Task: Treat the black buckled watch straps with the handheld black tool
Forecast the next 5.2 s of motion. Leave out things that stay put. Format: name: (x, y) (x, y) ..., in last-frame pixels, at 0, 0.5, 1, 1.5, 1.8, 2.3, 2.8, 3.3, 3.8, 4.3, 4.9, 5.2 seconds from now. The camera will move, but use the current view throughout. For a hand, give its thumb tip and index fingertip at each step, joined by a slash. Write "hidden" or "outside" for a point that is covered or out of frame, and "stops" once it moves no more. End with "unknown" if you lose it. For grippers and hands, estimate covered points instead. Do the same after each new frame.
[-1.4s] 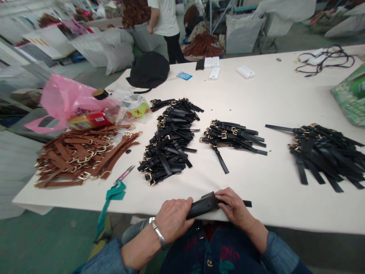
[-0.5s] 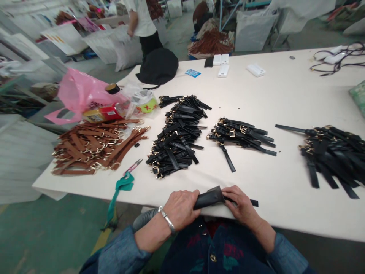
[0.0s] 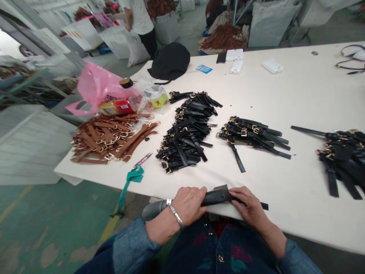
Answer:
black handheld trimmer tool: (212, 197) (210, 198) (208, 195) (211, 189) (210, 193) (220, 197) (217, 201) (209, 193) (215, 209) (226, 203) (230, 202) (216, 204)
left hand: (206, 206)/(204, 198) (202, 210)/(199, 202) (203, 207)/(199, 200) (204, 199)/(201, 193) (204, 205)/(200, 198) (213, 210)/(211, 199) (211, 213)/(207, 202) (202, 206)/(197, 199) (206, 223)/(204, 210) (219, 214)/(214, 206) (223, 212)/(217, 207) (210, 215)/(205, 207)
right hand: (235, 202)/(230, 194) (234, 202)/(229, 195) (234, 202)/(230, 194) (235, 204)/(231, 192) (240, 204)/(236, 195) (243, 204)/(237, 197) (243, 204)/(238, 197) (242, 203)/(237, 200) (244, 208)/(240, 206) (246, 207)/(240, 198) (245, 206)/(244, 203) (245, 208)/(242, 202)

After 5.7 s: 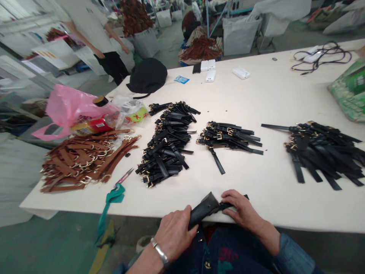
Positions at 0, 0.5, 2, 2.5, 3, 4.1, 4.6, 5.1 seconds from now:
black handheld trimmer tool: (201, 211) (196, 218) hidden (187, 218) (185, 219) (201, 200) (195, 198) (197, 200)
black buckled strap: (217, 160) (217, 160) (214, 156) (226, 198) (224, 197) (226, 195) stops
left hand: (195, 225)/(191, 218) (186, 234)/(185, 218) unknown
right hand: (226, 210)/(223, 204) (223, 211)/(219, 208) (211, 157)/(212, 154) (220, 200)/(214, 193) (215, 199)/(205, 194) (224, 199)/(219, 191) stops

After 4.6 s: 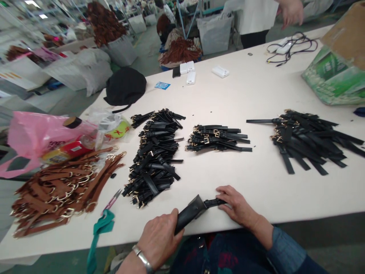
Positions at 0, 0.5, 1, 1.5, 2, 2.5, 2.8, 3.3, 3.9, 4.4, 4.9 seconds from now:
black handheld trimmer tool: (188, 214) (190, 215) (200, 207) (181, 216) (191, 223) (187, 226) (188, 226) (187, 228) (188, 230) (188, 229) (193, 224)
left hand: (180, 229)/(177, 221) (182, 231)/(180, 221) (193, 220)/(189, 213) (175, 234)/(171, 229) (184, 241)/(181, 233) (180, 245)/(177, 237) (180, 244)/(178, 236) (178, 248)/(177, 237) (179, 251)/(178, 232) (180, 249)/(181, 232) (182, 243)/(181, 231)
right hand: (221, 206)/(216, 199) (221, 206)/(214, 199) (221, 207)/(215, 198) (218, 206)/(214, 207) (219, 211)/(214, 211) (216, 213)/(209, 210) (214, 214)/(212, 216) (213, 209)/(212, 212) stops

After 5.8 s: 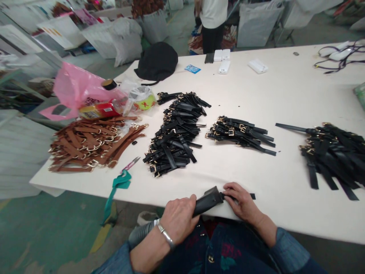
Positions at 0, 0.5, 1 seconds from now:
black handheld trimmer tool: (206, 202) (191, 201) (204, 201)
left hand: (197, 212)/(194, 207) (186, 214)/(181, 209) (196, 213)/(192, 206)

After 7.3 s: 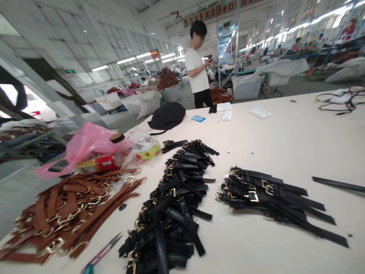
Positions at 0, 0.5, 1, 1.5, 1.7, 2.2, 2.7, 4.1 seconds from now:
bunch of black buckled straps: (268, 198) (268, 198) (268, 198) (259, 191) (259, 191) (274, 255) outside outside

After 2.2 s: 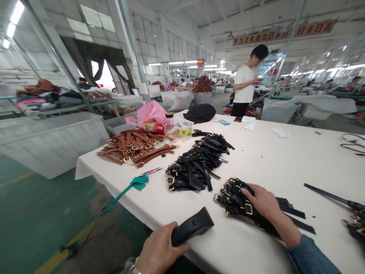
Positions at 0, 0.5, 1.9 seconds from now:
black handheld trimmer tool: (191, 228) (201, 250) (193, 261)
bunch of black buckled straps: (254, 207) (264, 214) (264, 217)
left hand: (183, 247)/(179, 236) outside/(189, 260) outside
right hand: (243, 191)/(246, 187) (260, 223)/(254, 207) (237, 257)/(235, 252)

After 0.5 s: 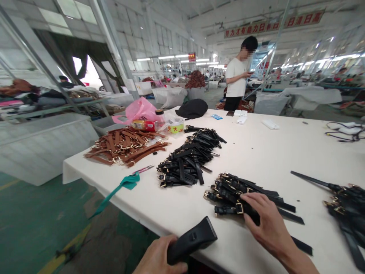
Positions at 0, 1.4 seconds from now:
black handheld trimmer tool: (191, 241) (183, 252)
left hand: (181, 267)/(179, 251) outside/(171, 266)
right hand: (247, 210)/(241, 196) (225, 244)/(223, 239)

